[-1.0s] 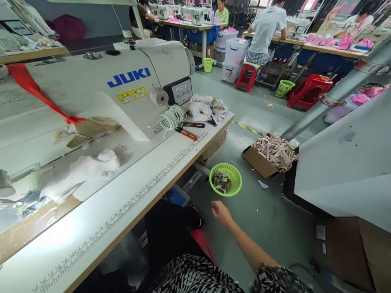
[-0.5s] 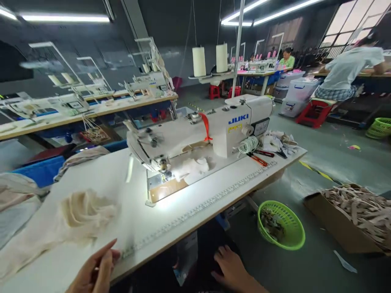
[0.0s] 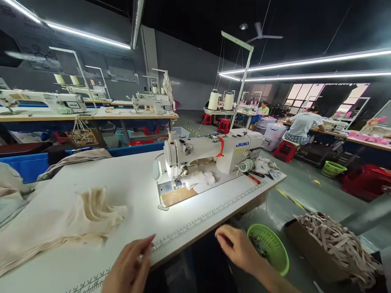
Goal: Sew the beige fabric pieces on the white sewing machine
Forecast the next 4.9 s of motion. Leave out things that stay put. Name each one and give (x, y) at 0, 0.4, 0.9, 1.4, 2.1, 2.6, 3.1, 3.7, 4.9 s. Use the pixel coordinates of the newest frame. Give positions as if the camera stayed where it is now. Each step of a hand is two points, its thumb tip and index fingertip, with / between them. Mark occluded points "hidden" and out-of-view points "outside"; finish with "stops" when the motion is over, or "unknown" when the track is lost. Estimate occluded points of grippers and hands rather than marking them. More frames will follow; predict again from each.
small sheer white fabric piece: hidden hidden hidden (202, 175) (204, 177) (203, 173) (194, 185) (189, 191) (192, 192)
sheer beige fabric piece: hidden hidden hidden hidden hidden hidden (54, 228) (62, 205) (78, 189)
left hand: (160, 247)/(164, 233) (194, 188)/(199, 180) (200, 179)/(204, 178) (199, 174)/(201, 172) (197, 179)/(197, 184) (151, 204)/(153, 202) (87, 207)/(91, 191) (53, 195)/(58, 195) (93, 177)/(94, 171)
right hand: (220, 237)/(217, 240) (211, 176)/(209, 172) (212, 172)/(208, 168) (207, 172)/(206, 173) (209, 174)/(208, 175) (210, 171)/(209, 172) (197, 182)/(193, 181) (193, 188)/(188, 187) (196, 189)/(189, 188)

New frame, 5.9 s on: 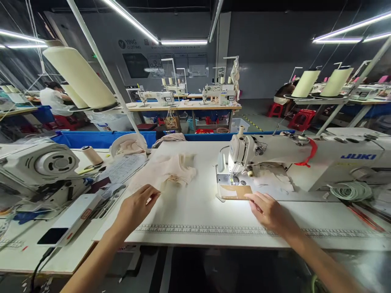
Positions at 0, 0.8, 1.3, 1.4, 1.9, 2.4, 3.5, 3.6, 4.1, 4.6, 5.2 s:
small sheer white fabric piece: (249, 200) (231, 195) (229, 193) (228, 193) (231, 192) (230, 191) (234, 188) (236, 186) (238, 185) stops
sheer beige fabric piece: (156, 187) (188, 201) (195, 207) (195, 209) (193, 211) (193, 210) (194, 204) (193, 204) (195, 203) (195, 202) (195, 197)
left hand: (159, 191)/(158, 194) (211, 182)/(206, 181) (233, 185)/(226, 187) (231, 186)/(225, 188) (225, 186)/(222, 189) (226, 185)/(223, 189) (230, 195)/(232, 190) (231, 193)/(233, 189) (232, 189)/(232, 186) stops
right hand: (253, 199)/(245, 197) (233, 199)/(231, 195) (232, 195)/(233, 197) (232, 195)/(232, 196) (236, 194)/(236, 197) (237, 194)/(235, 195) (239, 189)/(237, 193) (244, 183)/(242, 189) (244, 182)/(243, 187) (245, 178)/(245, 184) (244, 175)/(246, 180)

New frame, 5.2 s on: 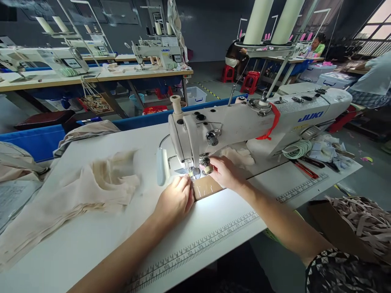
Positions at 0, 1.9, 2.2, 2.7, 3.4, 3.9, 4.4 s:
small sheer white fabric piece: (200, 177) (196, 207) (186, 199) (185, 200) (186, 199) stops
sheer beige fabric piece: (144, 220) (108, 285) (97, 269) (101, 253) stops
left hand: (191, 189)/(193, 182) (150, 210)/(149, 213) (123, 220)/(125, 221) (117, 183)/(125, 179) (88, 198)/(102, 193) (85, 199)/(98, 194) unknown
right hand: (204, 165)/(207, 171) (188, 195)/(189, 199) (189, 190)/(191, 196) (193, 189)/(193, 192) (197, 185)/(195, 187) (198, 185)/(195, 187) (208, 184)/(201, 187)

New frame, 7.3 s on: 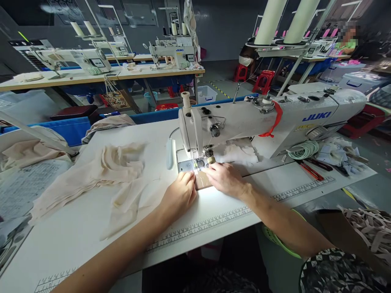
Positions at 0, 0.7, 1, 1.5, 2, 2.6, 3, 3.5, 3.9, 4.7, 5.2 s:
small sheer white fabric piece: (201, 177) (202, 174) (204, 171) (203, 172) (201, 172) (174, 290) (197, 249) hidden hidden hidden hidden
sheer beige fabric piece: (124, 208) (124, 208) (124, 208) (124, 208) (127, 201) (189, 257) hidden hidden hidden hidden hidden
sheer beige fabric piece: (156, 203) (155, 202) (155, 198) (154, 196) (156, 199) (89, 283) hidden hidden hidden hidden hidden
left hand: (193, 184)/(197, 177) (195, 179)/(198, 176) (194, 179)/(197, 176) (193, 177)/(197, 173) (186, 171)/(191, 167) (117, 278)/outside unknown
right hand: (210, 174)/(205, 176) (210, 169)/(206, 173) (207, 160)/(210, 166) (206, 160)/(210, 168) (209, 164)/(212, 172) (193, 280)/(187, 285) (203, 242)/(206, 250) (249, 163)/(245, 165) (241, 158)/(241, 156) (241, 157)/(240, 157) (246, 157)/(242, 155)

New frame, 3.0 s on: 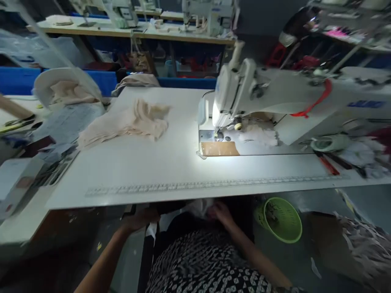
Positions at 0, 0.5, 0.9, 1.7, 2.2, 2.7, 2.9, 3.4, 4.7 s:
small sheer white fabric piece: hidden hidden hidden (252, 137) (254, 139) (245, 142) (244, 143) (232, 146) (258, 141)
right hand: (205, 204)/(206, 211) (264, 145)/(259, 146) (256, 141)/(256, 139) (256, 139)/(255, 140) (261, 140)/(257, 138) (261, 140)/(258, 140) (247, 144)/(253, 146) (255, 143)/(255, 144) (271, 138)/(266, 136)

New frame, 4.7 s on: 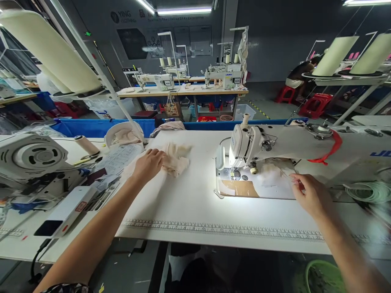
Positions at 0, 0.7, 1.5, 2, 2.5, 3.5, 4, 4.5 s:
small sheer white fabric piece: (282, 181) (240, 202) (228, 187) (232, 186) (231, 187) (233, 186) (236, 182) (237, 181)
sheer beige fabric piece: (153, 167) (165, 180) (191, 202) (195, 201) (194, 203) (195, 199) (193, 194) (193, 192)
left hand: (161, 157)/(165, 156) (174, 175)/(172, 178) (228, 181)/(223, 183) (227, 180)/(224, 183) (226, 181)/(224, 183) (230, 192)/(234, 186) (231, 184)/(234, 180) (230, 184)/(234, 181)
right hand: (297, 180)/(290, 177) (255, 201)/(247, 194) (233, 192)/(232, 187) (240, 189)/(239, 190) (240, 189)/(236, 187) (239, 186)/(235, 185) (245, 179)/(241, 182) (246, 171)/(246, 176)

